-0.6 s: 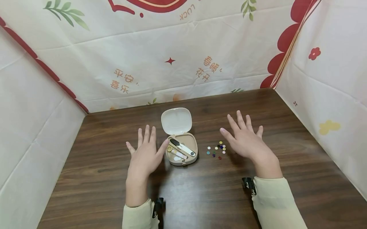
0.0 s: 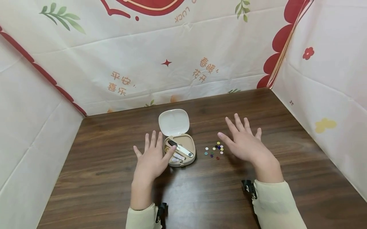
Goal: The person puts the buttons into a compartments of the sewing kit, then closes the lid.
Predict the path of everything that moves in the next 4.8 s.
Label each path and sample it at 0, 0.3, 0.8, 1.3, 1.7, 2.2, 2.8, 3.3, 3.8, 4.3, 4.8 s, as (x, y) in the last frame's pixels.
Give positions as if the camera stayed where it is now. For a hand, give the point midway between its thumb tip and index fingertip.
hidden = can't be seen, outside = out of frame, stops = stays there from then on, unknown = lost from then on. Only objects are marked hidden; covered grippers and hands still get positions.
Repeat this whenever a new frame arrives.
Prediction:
red button: (218, 158) (218, 158) (218, 158) hidden hidden hidden hidden hidden (203, 145) hidden hidden
left hand: (174, 139) (177, 143) (179, 146) unknown
right hand: (228, 125) (225, 134) (224, 155) (225, 159) (226, 161) (226, 160) (227, 160) (223, 155) (210, 145) (200, 145) (199, 147)

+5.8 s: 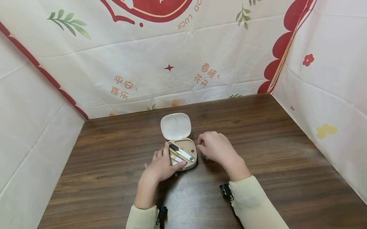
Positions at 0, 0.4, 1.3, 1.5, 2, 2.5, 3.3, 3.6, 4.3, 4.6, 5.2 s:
right hand: (205, 146) (213, 144) (227, 147) (226, 148) (227, 147) (229, 146) (216, 138) (208, 140) (197, 147) stops

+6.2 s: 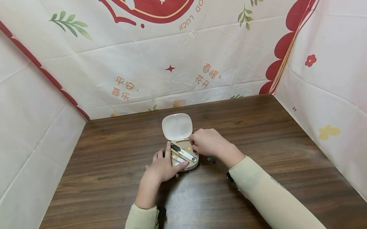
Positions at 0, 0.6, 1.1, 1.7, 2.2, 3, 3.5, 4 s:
right hand: (200, 147) (207, 146) (216, 149) (222, 153) stops

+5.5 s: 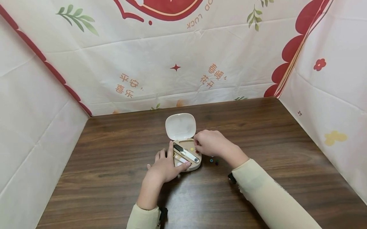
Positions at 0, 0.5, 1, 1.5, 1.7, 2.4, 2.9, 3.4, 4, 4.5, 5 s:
right hand: (203, 148) (203, 148) (206, 146) (216, 146) (221, 149) (235, 153) (235, 153) (236, 153) (233, 150) (217, 147) (204, 148)

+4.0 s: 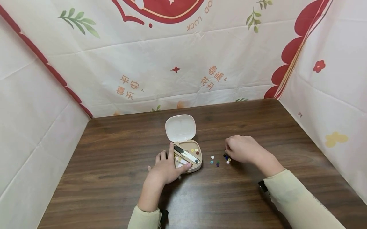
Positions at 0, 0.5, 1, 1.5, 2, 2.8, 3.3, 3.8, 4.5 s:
right hand: (233, 151) (217, 148) (204, 149) (202, 152) (203, 150) (220, 153) (228, 160) stops

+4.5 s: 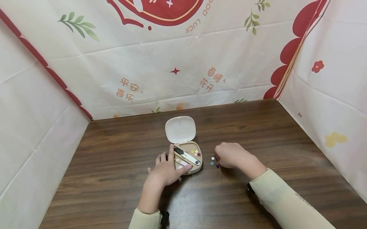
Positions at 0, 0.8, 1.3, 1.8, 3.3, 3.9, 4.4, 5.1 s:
right hand: (229, 160) (226, 157) (222, 153) (213, 147) (203, 146) (209, 146) (222, 151) (231, 156)

